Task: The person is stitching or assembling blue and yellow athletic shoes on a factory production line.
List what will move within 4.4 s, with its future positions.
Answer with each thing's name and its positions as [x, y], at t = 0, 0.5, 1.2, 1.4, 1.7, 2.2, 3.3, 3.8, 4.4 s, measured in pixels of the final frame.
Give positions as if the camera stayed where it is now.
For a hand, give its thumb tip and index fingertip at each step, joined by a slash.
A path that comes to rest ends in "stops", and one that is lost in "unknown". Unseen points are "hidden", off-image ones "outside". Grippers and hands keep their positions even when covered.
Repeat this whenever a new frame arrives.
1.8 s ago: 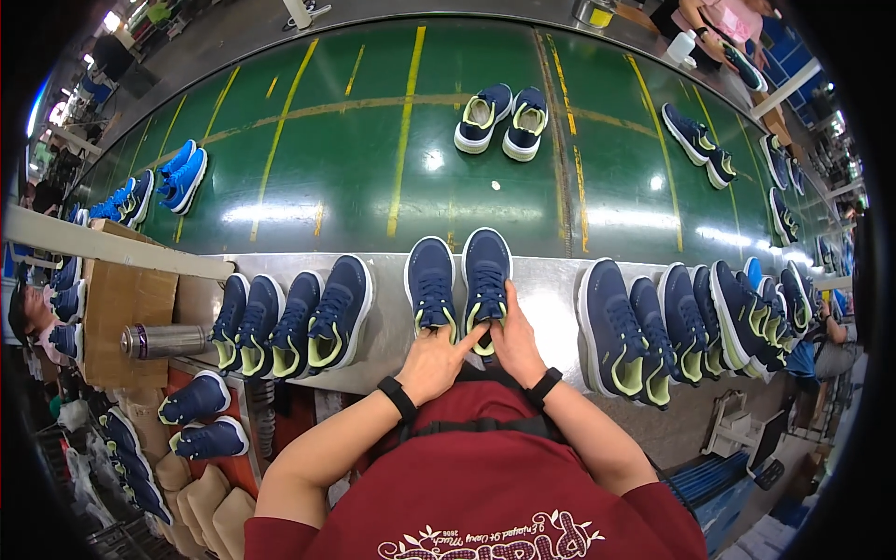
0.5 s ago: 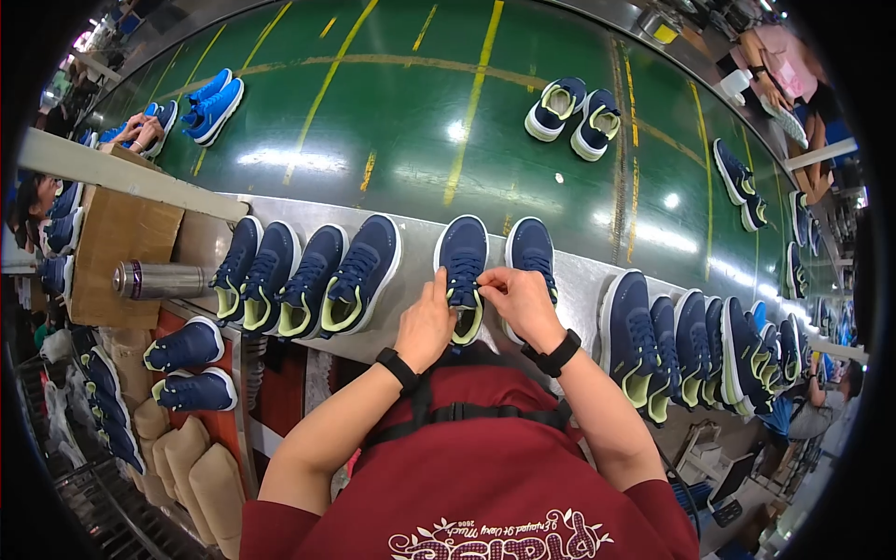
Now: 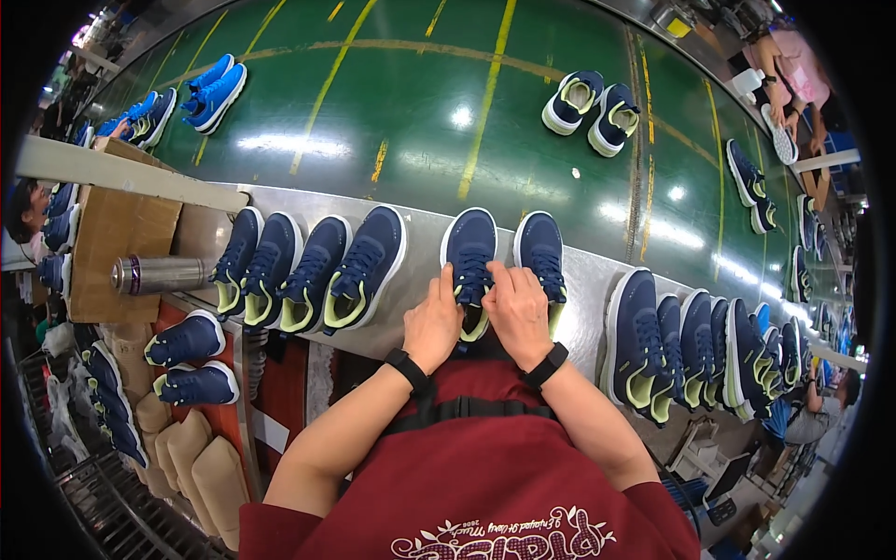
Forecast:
navy sneaker with lime lining: [469, 269] [473, 267] [483, 259] [493, 226] [524, 54] [508, 72] stops
navy sneaker with lime lining: [540, 263] [540, 263] [533, 269] [538, 242] [552, 79] stops
navy sneaker with lime lining: [631, 339] [631, 339] [631, 339] [631, 339] [631, 339] [622, 317] [483, 268] stops
left hand: [457, 310]/[443, 265] [458, 305]/[446, 265] [508, 346]/[516, 315] [521, 301]/[513, 272] [549, 81]/[533, 53] [534, 299]/[540, 285] [464, 313]/[464, 269] [466, 275]/[469, 265] [461, 269]/[471, 244]
right hand: [498, 287]/[491, 265] [503, 316]/[494, 284] [552, 298]/[552, 269] [559, 308]/[558, 287] [567, 332]/[567, 315] [602, 376]/[618, 367] [496, 319]/[518, 269] stops

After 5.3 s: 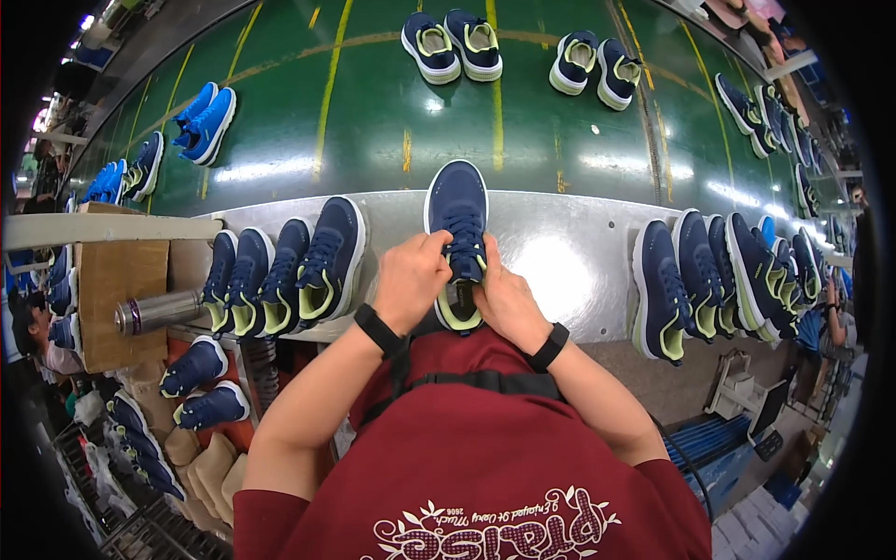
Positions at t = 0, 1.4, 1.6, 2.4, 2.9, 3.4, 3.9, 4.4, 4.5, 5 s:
navy sneaker with lime lining: [458, 242] [454, 236] [455, 238] [452, 236] [453, 240] [445, 242] [450, 236] [448, 237] [450, 237] [472, 230]
left hand: [439, 259]/[445, 241] [449, 285]/[424, 234] [448, 283]/[424, 232] [448, 283]/[426, 231] [446, 284]/[426, 232] [429, 279]/[421, 237] [431, 235]/[432, 222] [428, 237]/[432, 213] [434, 230]/[435, 200] [471, 279]/[455, 221]
right hand: [482, 287]/[493, 232] [477, 239]/[473, 209] [491, 239]/[490, 212] [479, 259]/[469, 226] [514, 221]/[505, 195] [484, 283]/[489, 233] [473, 283]/[488, 233] [474, 282]/[487, 234] [473, 280]/[486, 232] [532, 269]/[538, 242]

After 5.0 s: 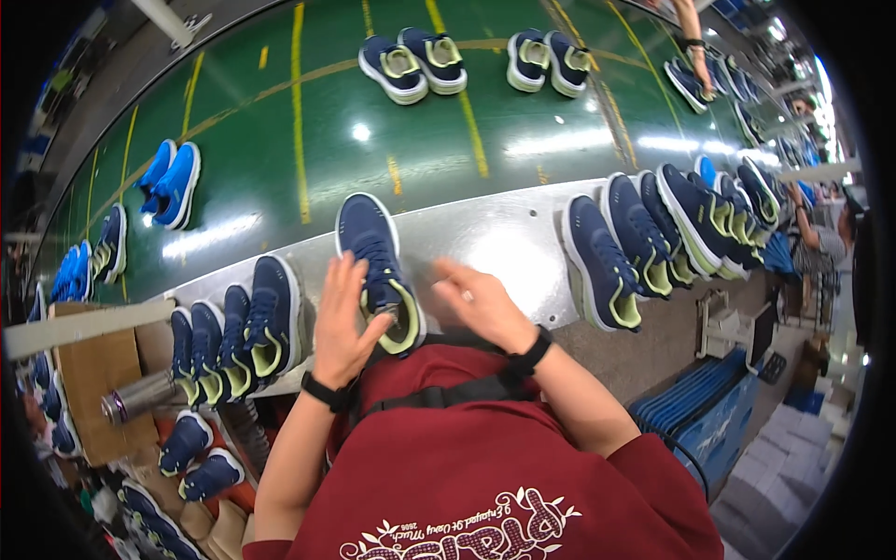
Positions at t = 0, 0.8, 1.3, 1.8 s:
navy sneaker with lime lining: [378, 269] [417, 256] [450, 254] [460, 239]
navy sneaker with lime lining: [601, 262] [542, 228] [500, 247] [510, 251]
left hand: [390, 314]/[362, 263] [404, 297]/[382, 254] [436, 295]/[416, 253] [515, 275]/[517, 253]
right hand: [450, 289]/[451, 260] [562, 266]/[571, 228] [526, 288]/[537, 242] [538, 293]/[544, 243]

